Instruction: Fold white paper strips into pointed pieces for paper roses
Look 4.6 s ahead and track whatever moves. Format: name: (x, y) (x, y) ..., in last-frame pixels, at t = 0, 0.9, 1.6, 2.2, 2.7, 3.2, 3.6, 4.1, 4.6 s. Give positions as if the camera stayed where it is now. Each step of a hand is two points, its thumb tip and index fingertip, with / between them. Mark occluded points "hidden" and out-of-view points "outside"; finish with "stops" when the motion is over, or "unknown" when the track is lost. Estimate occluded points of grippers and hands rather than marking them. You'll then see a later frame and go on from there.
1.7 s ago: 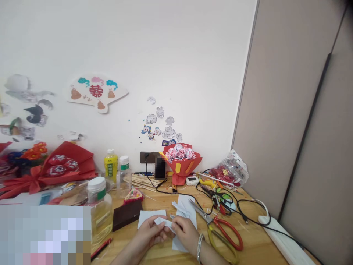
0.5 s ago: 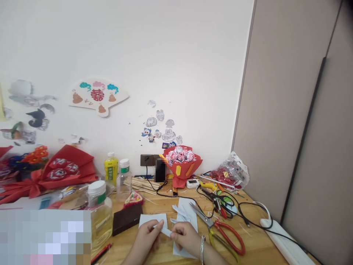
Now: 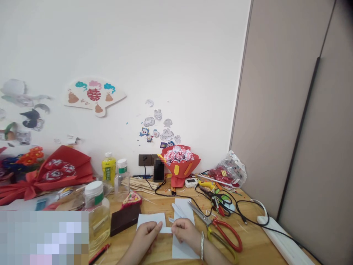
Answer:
narrow folded white paper strip: (165, 230) (168, 237) (170, 231) (171, 227) (184, 204) stops
rectangular white paper piece: (151, 219) (151, 219) (151, 219) (151, 219) (151, 219) (151, 219) (158, 218) (157, 220) (160, 208)
left hand: (163, 221)/(156, 238) (169, 236)/(168, 246) (167, 229)/(164, 242) (166, 225)/(164, 236) (161, 221)/(158, 233) (153, 229)/(156, 219) (153, 226)/(156, 216) (152, 226)/(155, 216) (154, 218)/(159, 215)
right hand: (172, 227)/(173, 234) (169, 236)/(167, 240) (170, 228)/(173, 230) (177, 219)/(179, 224) (192, 205)/(191, 210) (195, 212)/(191, 209) (193, 214)/(187, 212) (189, 217)/(183, 217) (183, 219)/(177, 217)

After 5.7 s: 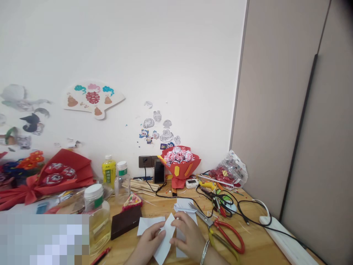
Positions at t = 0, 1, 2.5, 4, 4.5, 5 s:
rectangular white paper piece: (165, 239) (156, 245) (159, 228) (170, 228) (165, 227) (170, 233)
left hand: (168, 230)/(173, 223) (163, 234)/(165, 234) (162, 224)/(156, 233) (169, 227)/(169, 215) (168, 225)/(169, 220) (171, 227)/(168, 232)
right hand: (171, 242)/(170, 226) (166, 258)/(163, 243) (175, 228)/(176, 234) (168, 244)/(166, 230) (167, 241)/(165, 236) (171, 236)/(171, 225)

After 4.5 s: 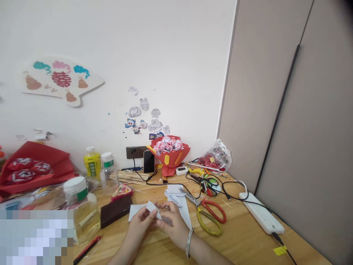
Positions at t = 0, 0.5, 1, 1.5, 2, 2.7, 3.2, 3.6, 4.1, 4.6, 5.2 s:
rectangular white paper piece: (154, 211) (158, 217) (158, 216) (158, 217) (159, 219) (160, 221) (160, 222) (161, 219) (161, 219) (161, 220) (159, 215)
left hand: (158, 210)/(160, 206) (161, 211)/(159, 216) (160, 211)/(159, 215) (158, 210)/(157, 216) (158, 210)/(158, 218) (157, 209)/(157, 220) (157, 209)/(158, 222) (156, 208)/(154, 218) (160, 211)/(155, 225) stops
right hand: (158, 224)/(155, 220) (161, 219)/(161, 209) (163, 219)/(160, 214) (162, 217)/(161, 217) (161, 218)/(162, 221) (161, 219)/(160, 223) (161, 219)/(161, 225) (163, 216)/(163, 222) stops

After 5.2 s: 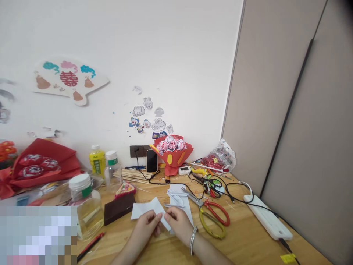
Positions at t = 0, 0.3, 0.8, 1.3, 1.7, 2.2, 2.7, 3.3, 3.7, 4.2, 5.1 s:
rectangular white paper piece: (161, 214) (160, 213) (161, 217) (160, 216) (159, 216) (159, 217) (160, 214) (156, 207) (155, 208) (155, 205) (155, 209)
left hand: (164, 212)/(159, 225) (163, 212)/(159, 224) (161, 209)/(158, 224) (159, 209)/(157, 223) (154, 206)/(156, 220) (154, 206)/(155, 217) (164, 214)/(157, 227) (165, 215)/(161, 227) (164, 214)/(161, 225) (166, 215)/(162, 226) (161, 212)/(160, 228)

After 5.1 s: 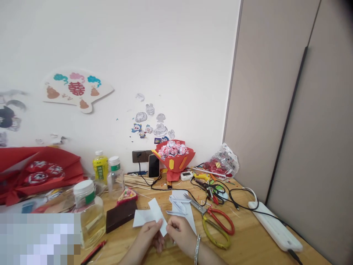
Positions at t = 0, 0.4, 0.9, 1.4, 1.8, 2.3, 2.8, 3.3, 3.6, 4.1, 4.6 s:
rectangular white paper piece: (158, 216) (157, 219) (155, 226) (154, 228) (156, 227) (157, 224) (160, 218) (162, 214) (167, 215) (162, 217) (162, 217)
left hand: (163, 218)/(162, 235) (160, 214)/(160, 232) (151, 209)/(157, 223) (151, 209)/(154, 215) (151, 208)/(156, 213) (159, 213)/(159, 229) (155, 208)/(160, 224) (166, 220)/(170, 231) (167, 220)/(169, 231) (162, 220)/(162, 225) (164, 224)/(164, 224)
right hand: (167, 227)/(170, 234) (166, 231)/(169, 237) (165, 236)/(166, 243) (165, 236)/(165, 243) (163, 234)/(163, 239) (165, 230)/(167, 236) (167, 226)/(171, 233) (163, 240)/(166, 235) (166, 234)/(164, 226) (171, 228)/(166, 229) (169, 231)/(168, 232)

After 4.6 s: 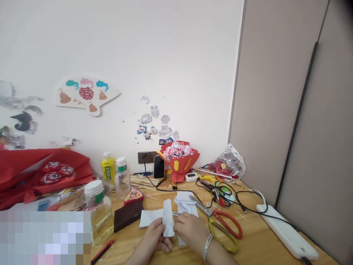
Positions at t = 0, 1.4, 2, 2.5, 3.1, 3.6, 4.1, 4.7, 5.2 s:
left hand: (170, 224)/(170, 224) (176, 238)/(175, 223) (175, 240)/(175, 225) (175, 238)/(174, 226) (169, 238)/(173, 228) (173, 233)/(170, 232) (175, 227)/(169, 227) (173, 230)/(169, 224) (174, 228)/(168, 224)
right hand: (175, 232)/(174, 233) (175, 231)/(172, 229) (175, 232)/(173, 228) (175, 226)/(172, 225) (180, 225)/(174, 218) (177, 228)/(172, 219) stops

